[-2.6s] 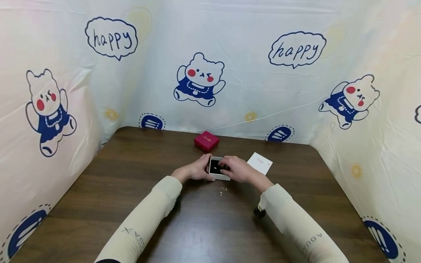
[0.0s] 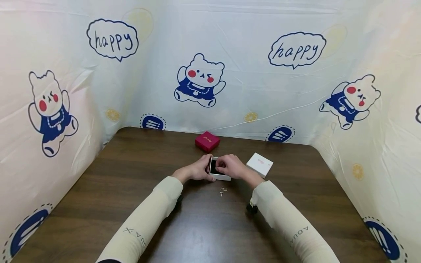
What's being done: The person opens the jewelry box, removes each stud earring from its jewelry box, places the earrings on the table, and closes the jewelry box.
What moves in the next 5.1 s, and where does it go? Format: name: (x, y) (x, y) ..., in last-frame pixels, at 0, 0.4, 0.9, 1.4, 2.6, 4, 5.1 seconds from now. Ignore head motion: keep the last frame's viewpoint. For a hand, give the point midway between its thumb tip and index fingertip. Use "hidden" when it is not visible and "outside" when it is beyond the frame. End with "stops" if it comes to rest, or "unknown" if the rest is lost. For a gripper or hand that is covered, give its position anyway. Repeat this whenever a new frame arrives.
right hand: (210, 169) (210, 169) (213, 169) (215, 170) (218, 184) (229, 177) (250, 166)

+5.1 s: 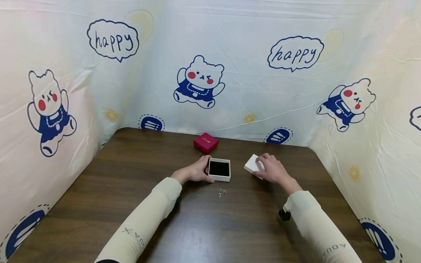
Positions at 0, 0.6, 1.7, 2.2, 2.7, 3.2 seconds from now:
white jewelry box lid: (257, 165) (257, 165) (240, 163) (232, 165) (223, 164) (220, 164)
right hand: (249, 167) (251, 167) (235, 165) (226, 167) (217, 166) (214, 166)

